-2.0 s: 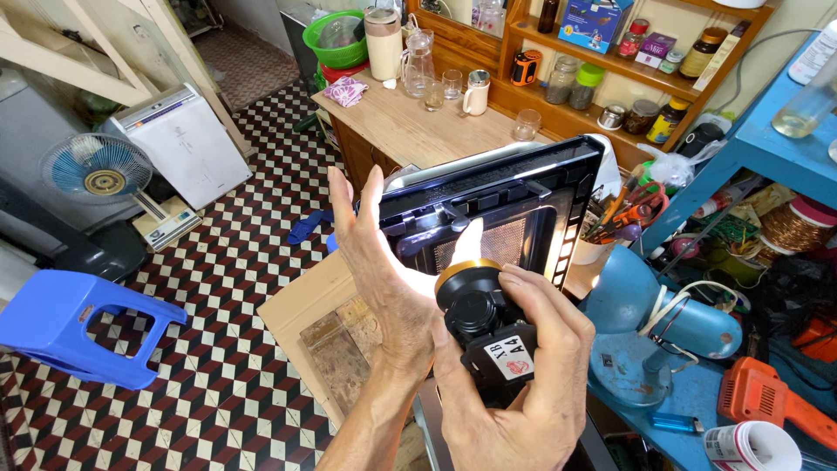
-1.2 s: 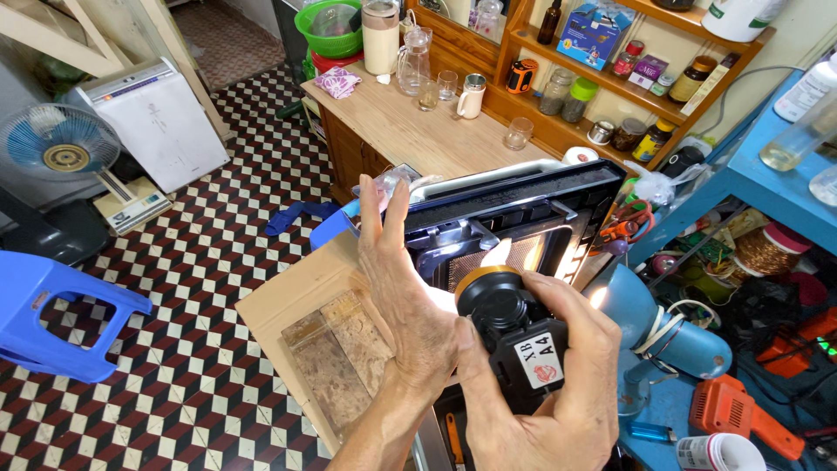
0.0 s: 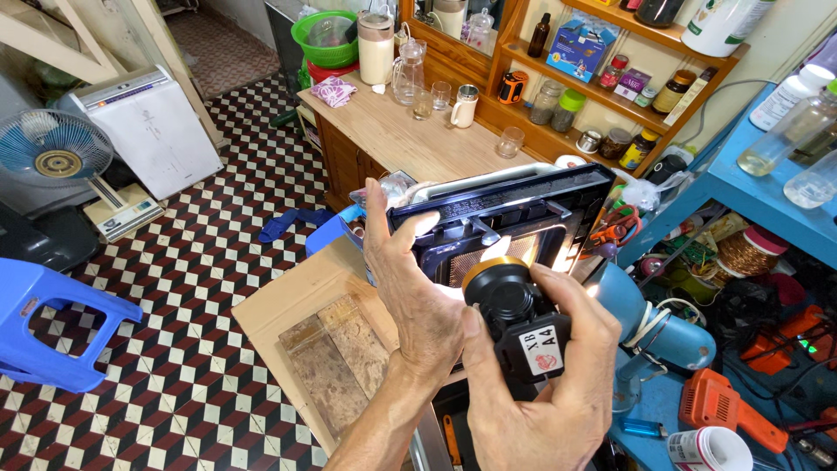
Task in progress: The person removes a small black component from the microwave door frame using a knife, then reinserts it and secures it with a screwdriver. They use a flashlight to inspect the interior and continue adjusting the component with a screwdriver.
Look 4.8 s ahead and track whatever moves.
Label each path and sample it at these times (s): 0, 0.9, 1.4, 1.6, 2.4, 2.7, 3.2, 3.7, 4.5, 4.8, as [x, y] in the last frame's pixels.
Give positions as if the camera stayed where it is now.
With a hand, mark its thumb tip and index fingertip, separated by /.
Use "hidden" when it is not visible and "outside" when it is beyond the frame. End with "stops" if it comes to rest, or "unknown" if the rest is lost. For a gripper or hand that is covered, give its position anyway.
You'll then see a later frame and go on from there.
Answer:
black headlamp flashlight with gold rim: [518, 318] [530, 343] [518, 345] [523, 342] [540, 327] [509, 337] [515, 353] [485, 371] [440, 370] [440, 381]
left hand: [510, 256]/[424, 211] [484, 252]/[449, 229] [446, 273]/[438, 223] [442, 274]/[438, 225] [430, 270]/[427, 236] [418, 268]/[424, 238] [411, 254]/[423, 218] [405, 248]/[423, 206] [387, 241]/[411, 198] [383, 253]/[406, 204]
right hand: [470, 310]/[550, 272] [484, 328]/[564, 290] [476, 340]/[547, 302] [482, 339]/[553, 300] [498, 322]/[565, 289] [470, 339]/[540, 303] [475, 362]/[541, 327] [440, 374]/[520, 335] [395, 385]/[470, 340] [391, 401]/[469, 352]

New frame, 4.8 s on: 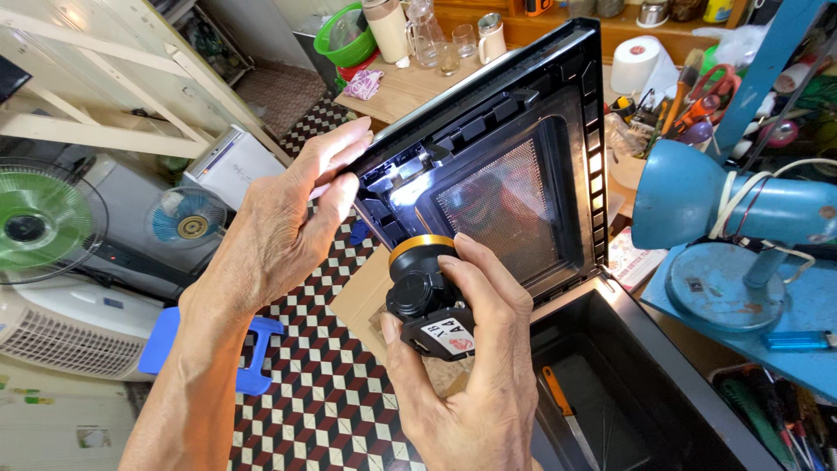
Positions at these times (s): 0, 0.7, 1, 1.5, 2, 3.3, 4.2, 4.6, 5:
black headlamp flashlight with gold rim: [430, 297] [430, 292] [435, 341] [559, 420] [584, 435] outside outside outside outside
left hand: [347, 182]/[355, 122] [365, 181]/[359, 116] [377, 195]/[371, 150] [548, 437]/[567, 402] [610, 463]/[588, 398] outside outside outside/[811, 467] outside
right hand: [386, 330]/[450, 256] [392, 329]/[448, 244] [413, 388]/[460, 310] outside/[581, 423] outside outside outside outside outside

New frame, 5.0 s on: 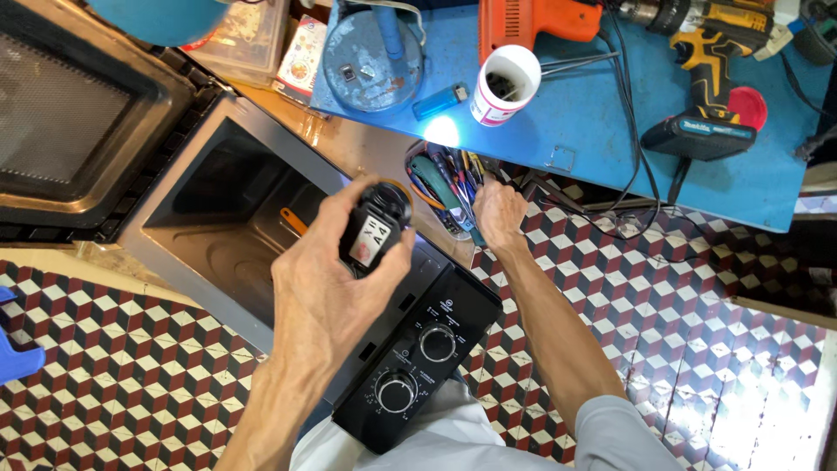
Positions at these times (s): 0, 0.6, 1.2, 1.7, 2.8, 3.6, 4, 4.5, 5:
black headlamp flashlight with gold rim: [375, 229] [351, 245] [339, 256] outside hidden hidden hidden outside outside
left hand: [407, 238]/[368, 179] [379, 253]/[345, 201] [369, 266]/[333, 213] [56, 246]/outside unknown
right hand: [481, 185]/[484, 186] [482, 168]/[483, 169] [481, 176]/[485, 172] [592, 67]/[608, 61] outside unknown

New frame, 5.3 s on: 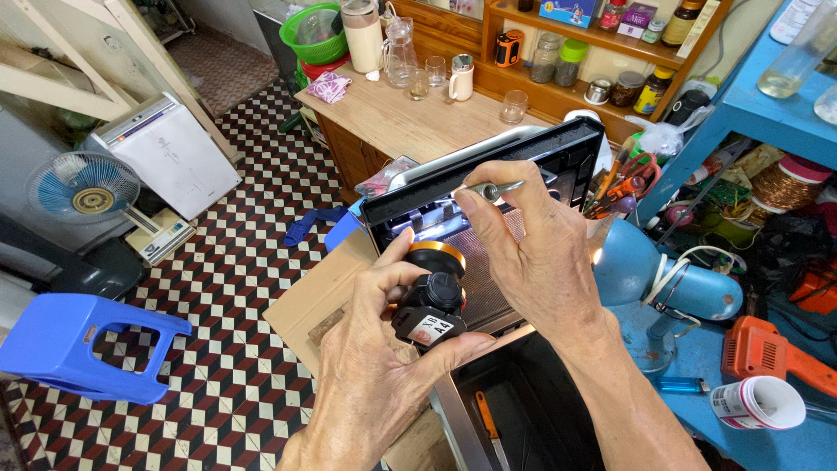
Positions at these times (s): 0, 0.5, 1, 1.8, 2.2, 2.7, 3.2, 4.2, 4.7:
black headlamp flashlight with gold rim: [429, 296] [420, 285] [426, 287] [440, 282] [435, 283] [429, 289] [440, 285] [439, 282] [431, 280]
small metal screwdriver with coiled handle: [490, 191] [500, 185] [510, 177] [537, 162] [531, 164] [530, 167] [558, 167] [537, 228] [525, 234]
left hand: [483, 341]/[417, 279] [475, 332]/[403, 270] [483, 332]/[410, 271] [499, 328]/[422, 255] [493, 330]/[416, 261] [486, 338]/[409, 271] [502, 335]/[424, 258] [500, 336]/[421, 256] [492, 330]/[413, 257]
right hand: [466, 198]/[481, 178] [475, 193]/[490, 174] [486, 184]/[500, 168] [509, 167]/[525, 152] [506, 166]/[520, 155] [503, 170]/[520, 158] [569, 156]/[567, 155] [505, 213]/[509, 182] [493, 221]/[499, 184]

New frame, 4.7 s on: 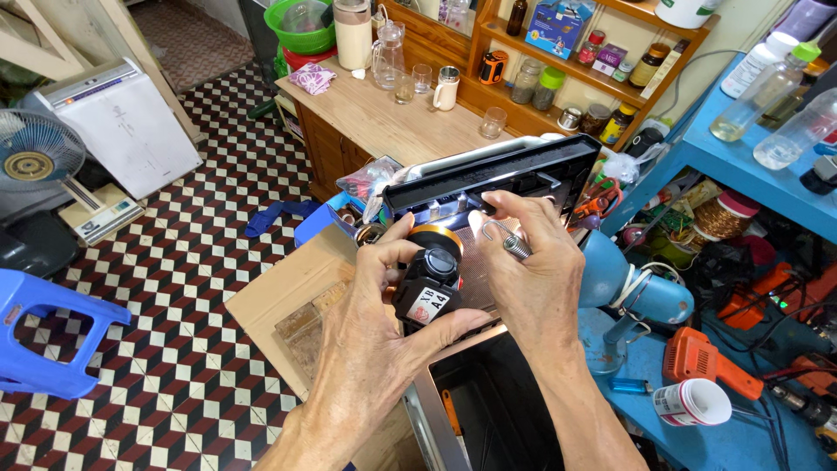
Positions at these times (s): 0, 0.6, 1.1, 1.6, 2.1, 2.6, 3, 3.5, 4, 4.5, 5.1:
black headlamp flashlight with gold rim: [428, 276] [423, 275] [423, 276] [424, 278] [421, 286] [426, 288] [437, 284] [436, 273] [451, 270] [463, 264] [460, 265]
small metal screwdriver with coiled handle: [511, 242] [507, 242] [508, 241] [500, 245] [490, 249] [500, 242] [527, 223] [526, 215] [533, 213] [539, 212] [563, 217]
left hand: [481, 325]/[412, 254] [474, 323]/[408, 251] [473, 321]/[406, 252] [474, 325]/[405, 253] [470, 334]/[405, 263] [479, 340]/[409, 268] [488, 331]/[420, 258] [483, 318]/[421, 246] [490, 312]/[441, 245] [493, 315]/[461, 250] [497, 312]/[457, 243]
right hand: [484, 228]/[493, 195] [479, 227]/[487, 195] [480, 227]/[488, 196] [474, 233]/[480, 198] [465, 233]/[470, 198] [482, 229]/[482, 195] [501, 212]/[505, 182] [491, 204]/[497, 180] [495, 202]/[500, 179] [509, 201]/[506, 171] [527, 200]/[530, 173]

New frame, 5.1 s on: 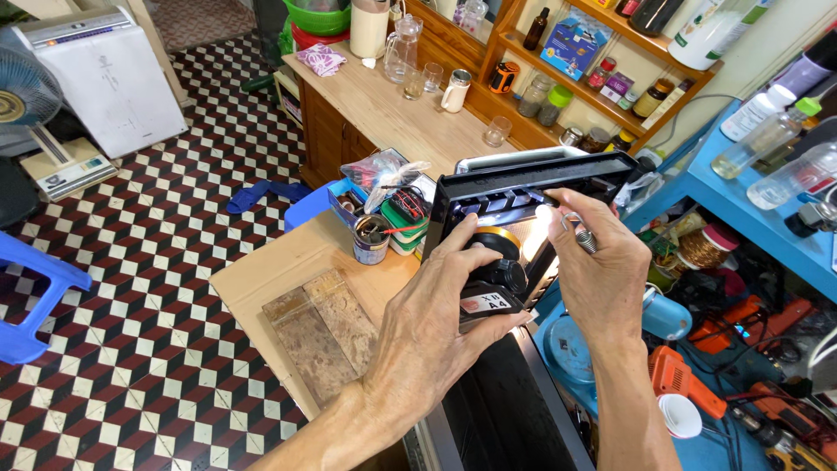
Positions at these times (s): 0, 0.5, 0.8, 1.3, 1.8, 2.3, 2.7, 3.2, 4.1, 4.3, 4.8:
black headlamp flashlight with gold rim: [492, 272] [482, 305] [471, 335] [457, 350] [418, 294] [412, 286] [418, 287] [408, 308] outside outside outside
small metal screwdriver with coiled handle: [583, 237] [614, 302] [491, 413] [450, 398] [434, 346] [421, 318] [420, 322] [423, 337] outside outside outside
left hand: [522, 321]/[493, 251] [514, 352]/[471, 288] [466, 385]/[483, 328] [414, 397]/[464, 337] [437, 204]/[441, 176] [435, 183]/[446, 163] [438, 191]/[444, 172] [433, 181]/[438, 158] unknown
right hand: [551, 217]/[557, 192] [580, 272]/[572, 262] [512, 369]/[472, 358] [449, 367]/[441, 334] [436, 324]/[419, 277] [433, 309]/[390, 295] [439, 313]/[401, 270] [435, 336]/[387, 304] outside outside outside

